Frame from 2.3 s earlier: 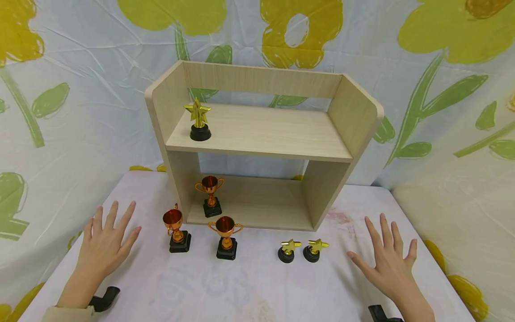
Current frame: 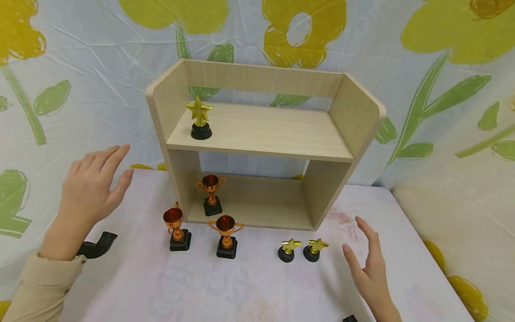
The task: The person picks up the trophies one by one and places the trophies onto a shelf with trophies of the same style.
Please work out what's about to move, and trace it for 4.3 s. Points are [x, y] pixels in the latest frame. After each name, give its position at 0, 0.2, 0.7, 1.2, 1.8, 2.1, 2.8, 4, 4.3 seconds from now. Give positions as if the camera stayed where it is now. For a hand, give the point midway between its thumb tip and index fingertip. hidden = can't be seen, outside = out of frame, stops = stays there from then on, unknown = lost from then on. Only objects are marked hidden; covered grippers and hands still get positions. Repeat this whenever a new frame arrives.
left hand: [136, 160] [138, 154] [140, 131] [137, 98] [157, 74] [166, 73] [168, 83] [175, 78] [175, 78]
right hand: [360, 233] [357, 235] [350, 239] [338, 243] [330, 245] [329, 243] [332, 235] [325, 241] [325, 241]

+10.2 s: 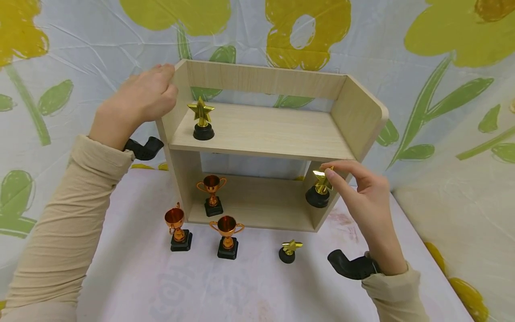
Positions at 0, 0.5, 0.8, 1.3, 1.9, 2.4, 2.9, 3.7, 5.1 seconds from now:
gold star trophy: [320, 189] [313, 180] [310, 175] [305, 167] [297, 160] [289, 150] [281, 139] [268, 125] [266, 124]
right hand: [333, 170] [325, 160] [321, 154] [315, 146] [306, 137] [299, 126] [288, 115] [275, 104] [285, 98]

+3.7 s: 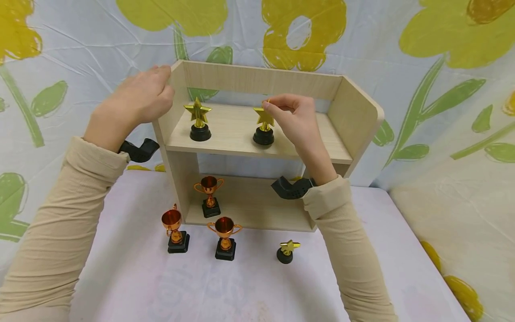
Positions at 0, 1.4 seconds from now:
right hand: [272, 105] [282, 99]

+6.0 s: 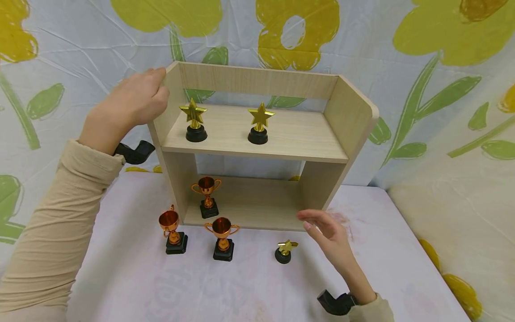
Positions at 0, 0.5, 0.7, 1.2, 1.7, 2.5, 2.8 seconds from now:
right hand: [311, 221] [305, 226] [304, 227] [301, 234] [297, 240] [294, 244] [294, 244]

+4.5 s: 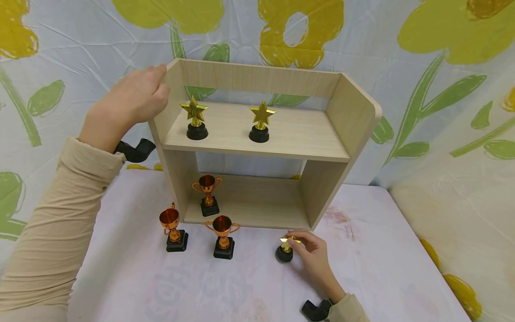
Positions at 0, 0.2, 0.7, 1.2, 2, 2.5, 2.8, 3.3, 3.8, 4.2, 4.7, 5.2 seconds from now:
gold star trophy: [286, 249] [286, 248] [286, 248] [285, 246] [286, 244] [287, 242] [291, 241] [293, 239] [296, 237] [297, 236] [298, 233] [297, 231]
right hand: [297, 240] [297, 239] [296, 239] [295, 237] [296, 234] [298, 232] [301, 230] [304, 229] [307, 226] [309, 224] [309, 221] [309, 218]

